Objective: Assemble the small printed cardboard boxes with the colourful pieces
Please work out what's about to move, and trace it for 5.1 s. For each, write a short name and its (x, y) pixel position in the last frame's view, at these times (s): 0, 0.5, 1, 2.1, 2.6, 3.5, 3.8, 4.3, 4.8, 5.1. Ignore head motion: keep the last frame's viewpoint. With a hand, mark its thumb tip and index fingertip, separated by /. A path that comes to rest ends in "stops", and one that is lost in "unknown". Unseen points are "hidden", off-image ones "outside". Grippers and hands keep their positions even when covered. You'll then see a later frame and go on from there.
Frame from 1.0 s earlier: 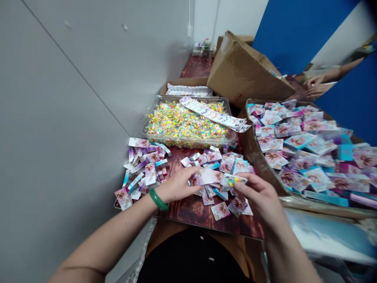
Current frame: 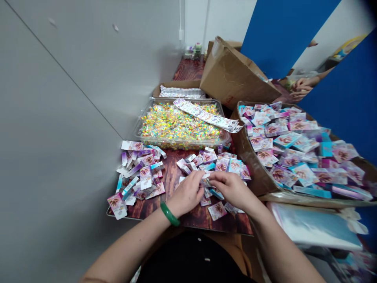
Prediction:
small printed cardboard box: (203, 182) (203, 179) (200, 171) (195, 172) (195, 172) (196, 173) (191, 177) (198, 169) (203, 175) (202, 187)
left hand: (201, 188)/(208, 175) (200, 177)/(208, 177) (199, 173)/(202, 169) (193, 163)/(199, 165) (195, 160)/(199, 163) (194, 160)/(200, 166) (188, 157)/(196, 169) (200, 169)/(202, 165) (203, 173)/(210, 169) (206, 180)/(208, 183)
right hand: (211, 183)/(206, 187) (204, 181)/(204, 170) (203, 176)/(201, 168) (203, 175)/(199, 175) (203, 175)/(198, 176) (202, 177)/(199, 176) (199, 185)/(191, 181) (207, 171)/(202, 171) (208, 175)/(206, 166) (207, 184)/(208, 178)

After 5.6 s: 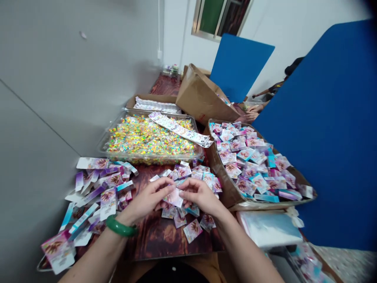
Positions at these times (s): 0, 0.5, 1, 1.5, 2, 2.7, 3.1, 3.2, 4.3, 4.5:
small printed cardboard box: (174, 197) (192, 189) (183, 177) hidden hidden hidden hidden hidden hidden hidden
printed sticker strip: hidden hidden (183, 132) (174, 128) (170, 140) (177, 172) (169, 184) (169, 185) (171, 181) (182, 185)
left hand: (176, 187)/(176, 189) (173, 190)/(173, 183) (184, 183)/(178, 171) (168, 179)/(169, 173) (167, 141)/(174, 146) (176, 187)/(174, 171) (174, 178)/(176, 179) (173, 177)/(177, 177) (176, 178)/(172, 179) (164, 160)/(161, 160)
right hand: (177, 195)/(180, 192) (200, 191)/(197, 186) (195, 181)/(187, 174) (187, 143)/(193, 137) (176, 150)/(190, 150) (185, 163)/(187, 167) (181, 173)/(176, 167) (178, 178)/(174, 170) (178, 185)/(171, 175) (183, 188)/(179, 189)

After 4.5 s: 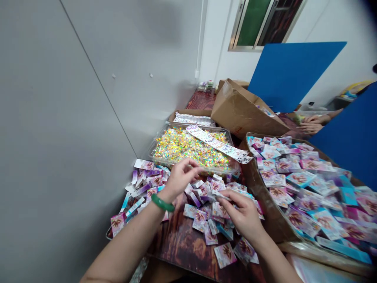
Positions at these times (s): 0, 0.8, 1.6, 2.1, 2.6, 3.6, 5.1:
printed sticker strip: (220, 196) (225, 197) (211, 204) (199, 230) (205, 229) (217, 212) (221, 205)
small packet of colourful beads: hidden hidden (212, 200) (202, 234) (208, 233) (216, 217) (218, 206)
small printed cardboard box: hidden hidden hidden hidden hidden (187, 193) (207, 206)
left hand: (202, 168)/(198, 167) (193, 148)/(191, 152) (209, 206)/(215, 199) (200, 247)/(206, 244) (147, 206)/(163, 196) (185, 202)/(188, 193) (202, 215)/(211, 199)
right hand: (219, 199)/(214, 199) (224, 197)/(222, 201) (219, 200)/(216, 201) (203, 232)/(199, 224) (208, 225)/(208, 218) (221, 215)/(221, 208) (221, 203)/(221, 199)

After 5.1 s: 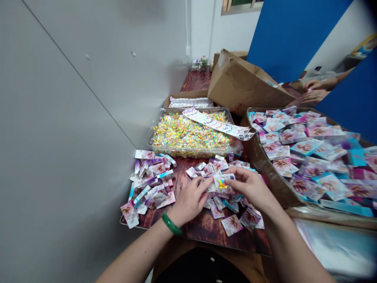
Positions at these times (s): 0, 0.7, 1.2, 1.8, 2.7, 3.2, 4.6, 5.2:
printed sticker strip: (224, 182) (213, 184) (209, 182) hidden hidden hidden hidden hidden
small packet of colourful beads: (221, 184) (212, 187) (209, 186) hidden hidden hidden hidden hidden
small printed cardboard box: (211, 186) (208, 191) (204, 186) (202, 183) (202, 178) (200, 180) (199, 181) (195, 182)
left hand: (206, 194)/(214, 178) (206, 192)/(210, 173) (205, 190)/(204, 171) (205, 186)/(201, 180) (200, 180)/(201, 176) (198, 177)/(202, 175) (197, 177)/(205, 170) (202, 187)/(201, 171)
right hand: (224, 180)/(223, 178) (217, 182)/(210, 178) (211, 181)/(210, 179) (211, 178)/(205, 180) (208, 176)/(208, 162) (206, 183)/(200, 180) (204, 181)/(204, 181) (201, 182)/(199, 187)

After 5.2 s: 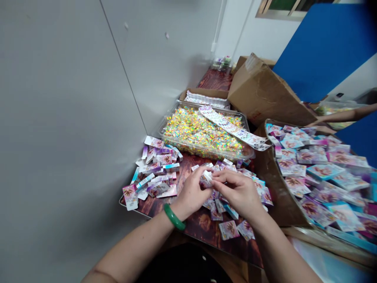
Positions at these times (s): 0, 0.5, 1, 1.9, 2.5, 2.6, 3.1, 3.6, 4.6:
printed sticker strip: hidden hidden hidden hidden hidden hidden (233, 128) (227, 122) (231, 177)
left hand: (210, 186)/(213, 170) (211, 189)/(215, 175) (208, 186)/(212, 171) (209, 184)/(212, 172) (207, 181)/(209, 169) (205, 182)/(210, 172) (206, 189)/(210, 181) (210, 209)/(216, 190) (239, 180)/(237, 175)
right hand: (214, 181)/(211, 186) (218, 184)/(218, 179) (216, 177)/(214, 178) (217, 178)/(211, 173) (214, 181)/(208, 178) (214, 181)/(207, 171) (210, 188)/(202, 176) (245, 137)/(246, 132) (239, 210)/(246, 184)

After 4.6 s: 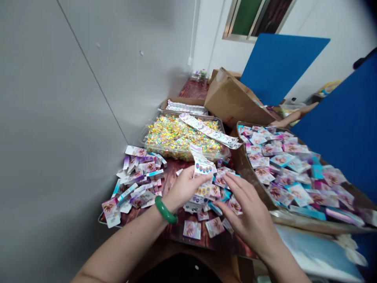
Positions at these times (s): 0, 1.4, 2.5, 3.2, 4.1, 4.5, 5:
printed sticker strip: (203, 175) (211, 241) (206, 219) (214, 220) (203, 222) (209, 229) (203, 243)
small packet of colourful beads: hidden hidden hidden hidden (206, 218) (208, 224) (198, 239)
small printed cardboard box: hidden hidden hidden hidden (149, 198) (151, 200) (183, 245)
left hand: (214, 177)/(213, 173) (210, 242)/(204, 220) (188, 141)/(187, 138) (199, 223)/(209, 221) (148, 204)/(143, 195) (156, 205)/(153, 188) (190, 234)/(192, 228)
right hand: (216, 204)/(218, 180) (213, 219)/(206, 211) (203, 218)/(201, 223) (205, 212)/(204, 212) (202, 221)/(200, 221) (204, 227)/(202, 227) (197, 243)/(191, 241)

